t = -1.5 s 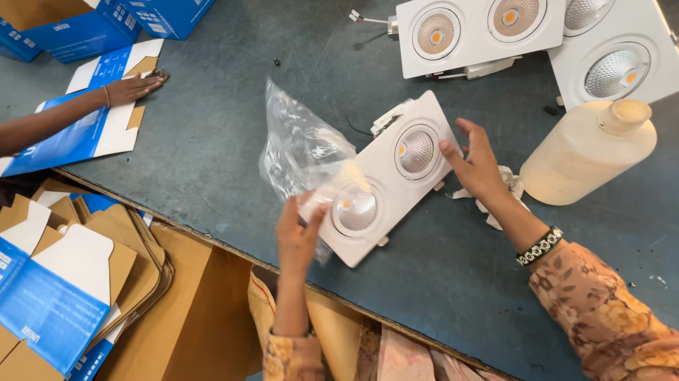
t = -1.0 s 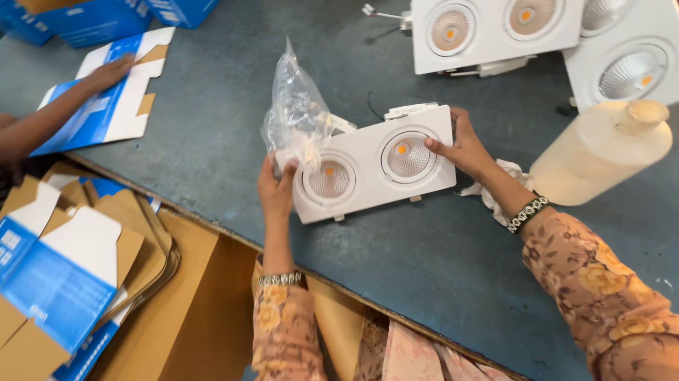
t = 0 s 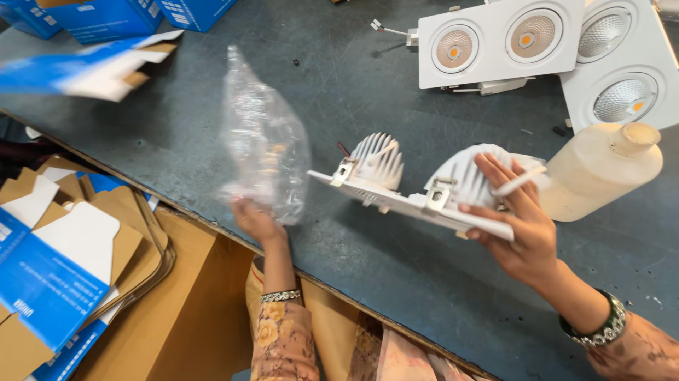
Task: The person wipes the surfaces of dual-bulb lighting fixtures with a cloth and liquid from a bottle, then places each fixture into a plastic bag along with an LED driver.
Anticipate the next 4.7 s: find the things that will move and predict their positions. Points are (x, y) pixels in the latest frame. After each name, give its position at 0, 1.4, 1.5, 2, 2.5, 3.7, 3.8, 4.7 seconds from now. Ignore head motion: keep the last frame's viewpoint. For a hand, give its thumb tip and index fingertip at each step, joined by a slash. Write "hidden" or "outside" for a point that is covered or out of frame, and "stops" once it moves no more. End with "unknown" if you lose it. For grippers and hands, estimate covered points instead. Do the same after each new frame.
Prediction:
white dual-bulb light fixture: (419, 196) (415, 244) stops
clear plastic bag: (263, 148) (289, 151) (294, 150) (298, 153) (296, 154) (302, 153) (303, 154) (308, 154)
white LED driver: (528, 175) (490, 235) (488, 233) (463, 278) (386, 229) (405, 222) (413, 216) (406, 213)
left hand: (244, 194)/(248, 188) (271, 190)/(284, 195) (272, 189)/(285, 195) (276, 191)/(288, 196) (276, 190)/(289, 196) (283, 189)/(292, 190) stops
right hand: (464, 234)/(459, 211) (490, 249)/(510, 220) (484, 250)/(507, 215) (473, 325)/(458, 269) (388, 204)/(386, 180) (419, 235)/(423, 217) (426, 230)/(436, 216) (437, 195)/(425, 168)

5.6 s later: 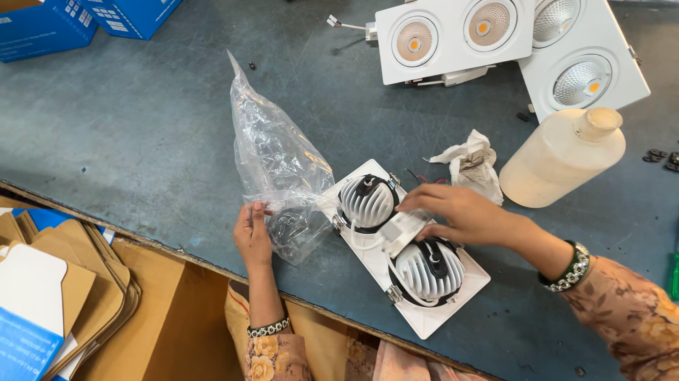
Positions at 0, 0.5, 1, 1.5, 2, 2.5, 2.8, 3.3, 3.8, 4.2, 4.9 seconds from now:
white LED driver: (403, 225) (405, 216) (408, 202) (407, 227) (407, 235) (410, 217) (409, 216) (421, 220) (398, 235) (392, 234) (410, 230)
right hand: (420, 238)/(401, 209) (423, 224)/(399, 200) (428, 220)/(407, 196) (419, 239)/(399, 212) (427, 228)/(395, 212) (414, 228)/(400, 209) (413, 233)/(407, 216) (430, 230)/(412, 206) (410, 248)/(377, 218) (407, 237)/(390, 217) (432, 228)/(409, 205)

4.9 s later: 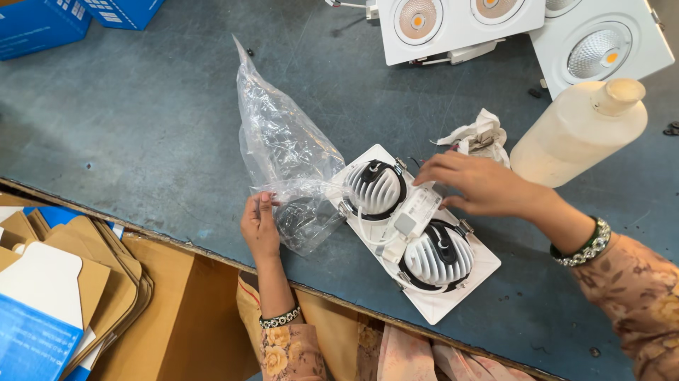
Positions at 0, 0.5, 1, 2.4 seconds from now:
clear plastic bag: (286, 153) (294, 145) (292, 219) (265, 314)
white LED driver: (417, 212) (380, 244) (394, 234) (400, 229)
left hand: (264, 196)/(272, 197) (282, 211)/(279, 206) (393, 268)/(359, 249) (306, 331)/(296, 320)
right hand: (440, 209)/(415, 186) (402, 248)/(388, 218) (412, 232)/(402, 204) (448, 232)/(421, 195)

